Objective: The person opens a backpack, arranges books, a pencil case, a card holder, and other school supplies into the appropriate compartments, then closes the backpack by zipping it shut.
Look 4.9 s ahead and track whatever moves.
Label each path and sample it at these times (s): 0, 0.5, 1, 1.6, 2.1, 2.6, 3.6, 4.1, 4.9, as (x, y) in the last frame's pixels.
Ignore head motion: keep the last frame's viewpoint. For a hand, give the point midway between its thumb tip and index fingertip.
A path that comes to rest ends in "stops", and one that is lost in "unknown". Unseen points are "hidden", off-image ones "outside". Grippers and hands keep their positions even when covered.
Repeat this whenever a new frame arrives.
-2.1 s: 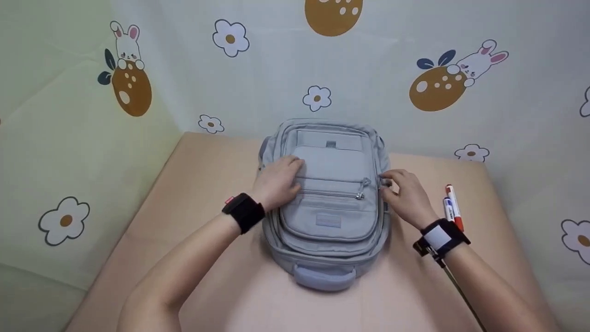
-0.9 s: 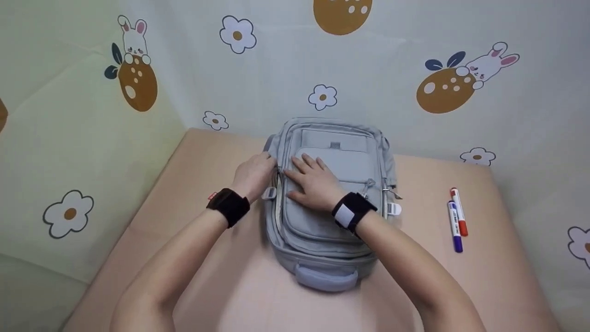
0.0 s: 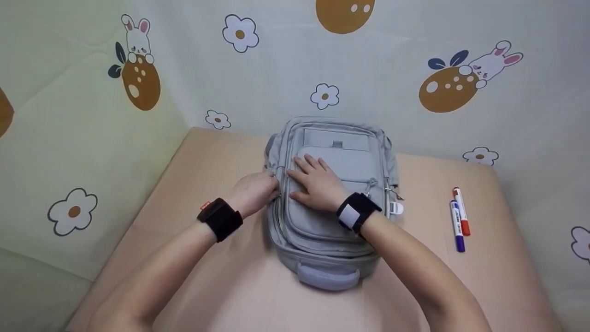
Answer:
left hand: (272, 193) (271, 197) (271, 197) (271, 228) (275, 239) (272, 238) (306, 256) (302, 252) (307, 248)
right hand: (286, 184) (297, 218) (306, 225) (306, 226) (310, 225) (353, 231) (354, 232) (374, 228) (377, 236)

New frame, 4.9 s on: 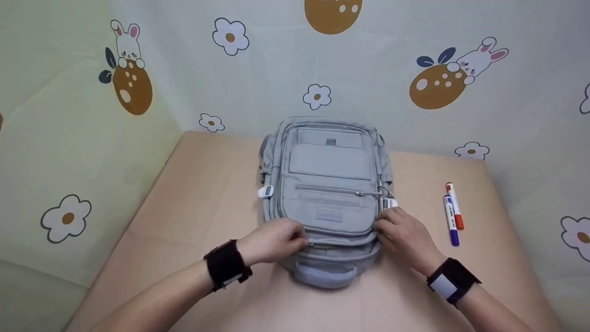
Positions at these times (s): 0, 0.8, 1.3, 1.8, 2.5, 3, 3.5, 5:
left hand: (302, 247) (325, 256) (301, 244) (302, 242) (302, 242) (302, 244) (318, 248) (349, 245)
right hand: (372, 233) (374, 234) (375, 233) (354, 249) (345, 255) (377, 249) (378, 248) (386, 211)

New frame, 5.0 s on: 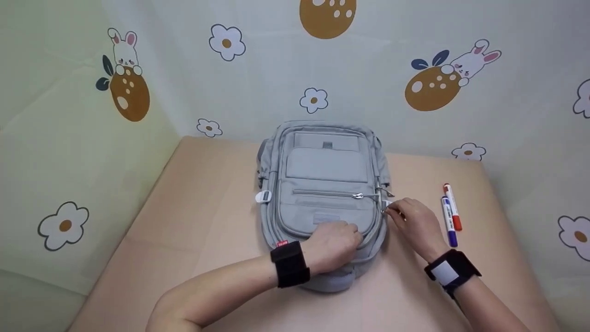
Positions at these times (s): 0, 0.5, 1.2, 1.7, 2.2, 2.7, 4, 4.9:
left hand: (347, 248) (367, 240) (370, 238) (369, 238) (369, 238) (369, 238) (348, 230) (347, 231)
right hand: (384, 213) (385, 212) (385, 200) (384, 182) (381, 181) (381, 178) (377, 192) (378, 216)

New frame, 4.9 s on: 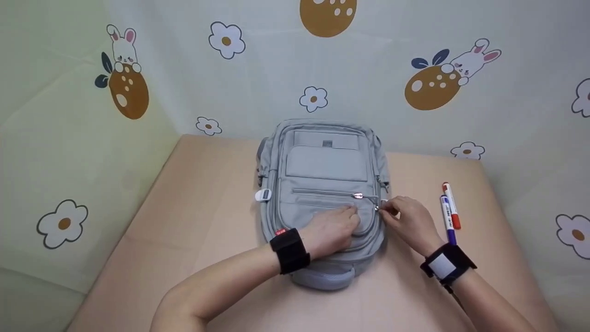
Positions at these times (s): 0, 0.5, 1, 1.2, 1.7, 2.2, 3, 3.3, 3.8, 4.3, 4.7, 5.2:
left hand: (347, 230) (334, 231) (315, 230) (315, 229) (315, 231) (311, 230) (291, 225) (291, 226) (291, 226) (276, 219) stops
right hand: (377, 214) (378, 214) (378, 215) (379, 217) (372, 240) (372, 241) (369, 245) (349, 251) (340, 250) (338, 253) (317, 251) (304, 247)

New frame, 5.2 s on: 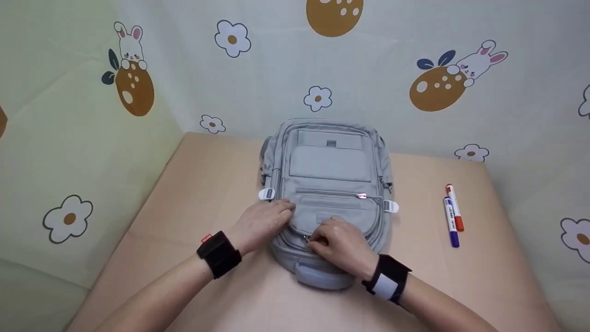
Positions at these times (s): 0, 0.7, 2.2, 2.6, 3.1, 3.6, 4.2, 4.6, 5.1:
left hand: (280, 219) (286, 222) (292, 239) (275, 231) (275, 230) (277, 232) (275, 230) (269, 211) (270, 188)
right hand: (306, 246) (347, 240) (347, 238) (348, 238) (347, 238) (318, 239) (313, 231) stops

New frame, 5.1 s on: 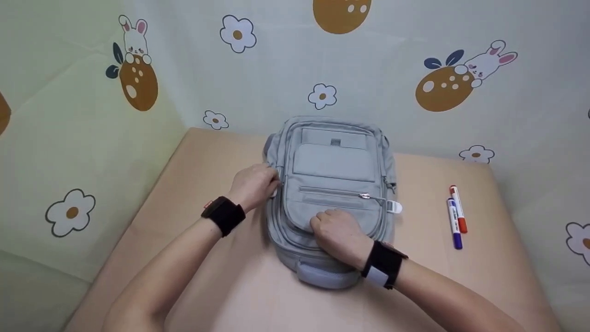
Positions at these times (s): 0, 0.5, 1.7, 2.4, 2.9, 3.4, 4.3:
left hand: (272, 185) (273, 182) (288, 195) (298, 174) (293, 160) (293, 157) (293, 155)
right hand: (316, 230) (316, 232) (363, 215) (367, 182) (372, 169) (374, 167) (455, 210)

